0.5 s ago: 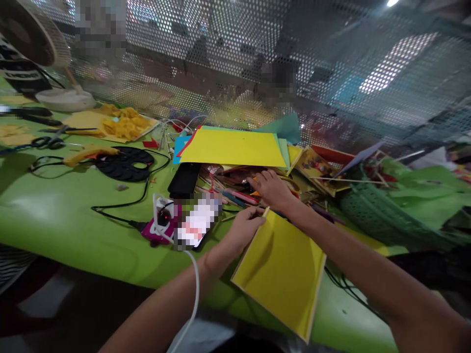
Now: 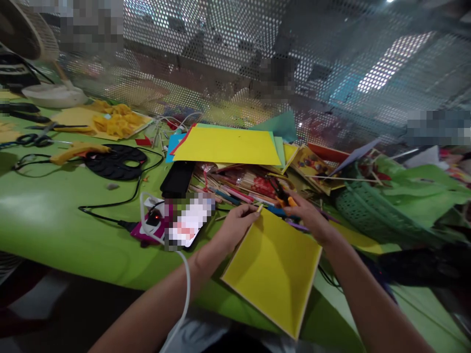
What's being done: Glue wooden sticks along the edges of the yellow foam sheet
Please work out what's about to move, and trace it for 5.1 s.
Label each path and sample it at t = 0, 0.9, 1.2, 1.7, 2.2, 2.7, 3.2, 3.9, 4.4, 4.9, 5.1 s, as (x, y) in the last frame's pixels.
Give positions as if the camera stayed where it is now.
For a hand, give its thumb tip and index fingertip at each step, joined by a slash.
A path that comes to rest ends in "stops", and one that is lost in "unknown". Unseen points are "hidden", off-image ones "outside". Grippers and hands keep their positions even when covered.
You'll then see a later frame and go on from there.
yellow foam sheet with stick edging: (274, 269) (287, 282) (286, 282) (285, 284) (281, 285) (284, 286) (285, 287) (285, 287) (285, 286) (286, 285) (285, 290)
orange-handled cutters: (286, 196) (289, 228) (288, 229) (289, 232) stops
left hand: (264, 215)/(262, 217) (277, 224)/(271, 225) (279, 225)/(273, 226) stops
right hand: (284, 207)/(274, 192) (283, 238)/(271, 216) (281, 235)/(269, 217) (281, 236)/(269, 219) (280, 237)/(269, 217) (280, 240)/(269, 217) (279, 239)/(267, 219) (281, 232)/(269, 218) (278, 240)/(268, 219) (278, 237)/(266, 220) (281, 235)/(267, 220)

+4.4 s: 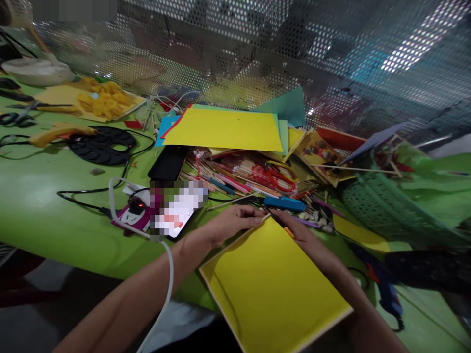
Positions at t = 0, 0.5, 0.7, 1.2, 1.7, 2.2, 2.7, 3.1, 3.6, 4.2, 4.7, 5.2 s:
yellow foam sheet with stick edging: (273, 287) (274, 286) (273, 291) (275, 290) (273, 289) (268, 288) (258, 280) (258, 287) (264, 299) (266, 318) (266, 294) (258, 286)
orange-handled cutters: (285, 227) (283, 224) (282, 228) (284, 222) (286, 217) (287, 212) (250, 178) (260, 179) stops
thin wooden stick: hidden hidden hidden hidden hidden hidden hidden hidden hidden (240, 254) (237, 235) (235, 229)
left hand: (272, 220)/(268, 221) (271, 221)/(268, 223) (272, 220)/(267, 223) (270, 223)/(268, 224) (270, 221)/(265, 221) (269, 220)/(264, 220) (254, 216)/(255, 217) (259, 222)/(259, 223) (257, 215)/(255, 210) (217, 274)/(217, 272) (229, 296)/(233, 281) (220, 279)/(226, 274)
right hand: (272, 234)/(263, 211) (271, 231)/(261, 212) (275, 230)/(262, 212) (274, 232)/(261, 220) (270, 228)/(258, 217) (278, 214)/(273, 195) (248, 185)/(246, 168) (268, 215)/(263, 208) (275, 230)/(277, 228) (264, 253)/(259, 252) (256, 242)/(245, 236) (246, 226)/(242, 226)

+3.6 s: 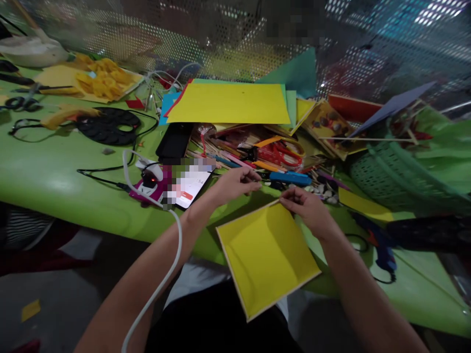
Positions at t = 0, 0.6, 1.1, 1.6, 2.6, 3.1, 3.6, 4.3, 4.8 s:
yellow foam sheet with stick edging: (268, 257) (269, 268) (270, 251) (262, 246) stops
thin wooden stick: hidden (247, 220) (243, 205) (241, 201) (242, 204) (243, 205) (248, 201) (241, 205) (241, 205)
left hand: (261, 186)/(260, 182) (225, 235)/(226, 234) (236, 254)/(240, 242) (228, 241)/(233, 237) (229, 229)/(234, 221) (230, 229)/(233, 222) (229, 229)/(233, 223) (230, 230)/(234, 223) (231, 231)/(234, 214)
right hand: (278, 200)/(281, 199) (268, 220)/(263, 220) (260, 211)/(250, 206) (251, 198)/(247, 199) (259, 203)/(257, 204) (258, 205)/(255, 206) (261, 200)/(259, 202) (256, 207)/(249, 206) (253, 206)/(249, 206)

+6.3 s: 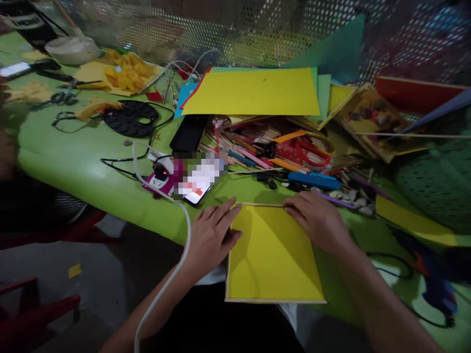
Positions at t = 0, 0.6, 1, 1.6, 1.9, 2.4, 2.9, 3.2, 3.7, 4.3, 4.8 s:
yellow foam sheet with stick edging: (273, 253) (271, 257) (269, 255) (258, 260) (257, 261) (256, 267) (271, 265) (287, 248) (286, 251) stops
thin wooden stick: (263, 205) (252, 205) (249, 203) (263, 189) (263, 189) (263, 189) (263, 189) hidden hidden hidden hidden
left hand: (237, 230)/(240, 208) (238, 228)/(239, 206) (233, 224)/(237, 205) (221, 215)/(236, 195) (229, 212)/(231, 202) (227, 212)/(228, 213) (257, 206)/(252, 197) (292, 189)/(283, 187) (287, 193)/(286, 195) (290, 192)/(286, 196) (288, 194)/(285, 199)
right hand: (288, 208)/(285, 208) (272, 217)/(261, 207) (264, 205)/(261, 206) (272, 211)/(273, 210) (266, 216)/(271, 214) (270, 216)/(271, 220) (281, 212)/(278, 212) (306, 196)/(300, 197) (296, 186)/(294, 192) (300, 187)/(294, 191) (298, 190)/(295, 195)

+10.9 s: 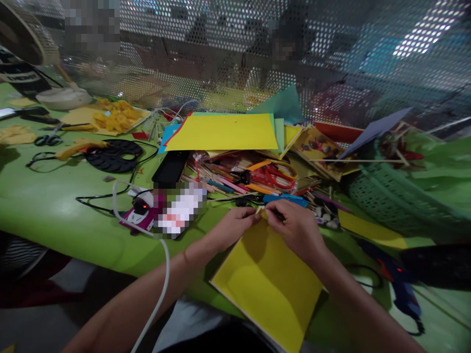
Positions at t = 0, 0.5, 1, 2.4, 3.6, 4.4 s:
yellow foam sheet with stick edging: (269, 280) (268, 280) (271, 284) (272, 275) (271, 276) (274, 269)
right hand: (269, 211)/(266, 215) (268, 211)/(264, 213) (268, 213)/(266, 217) (272, 206)/(269, 207) (270, 210)/(268, 214) (275, 204)/(270, 206)

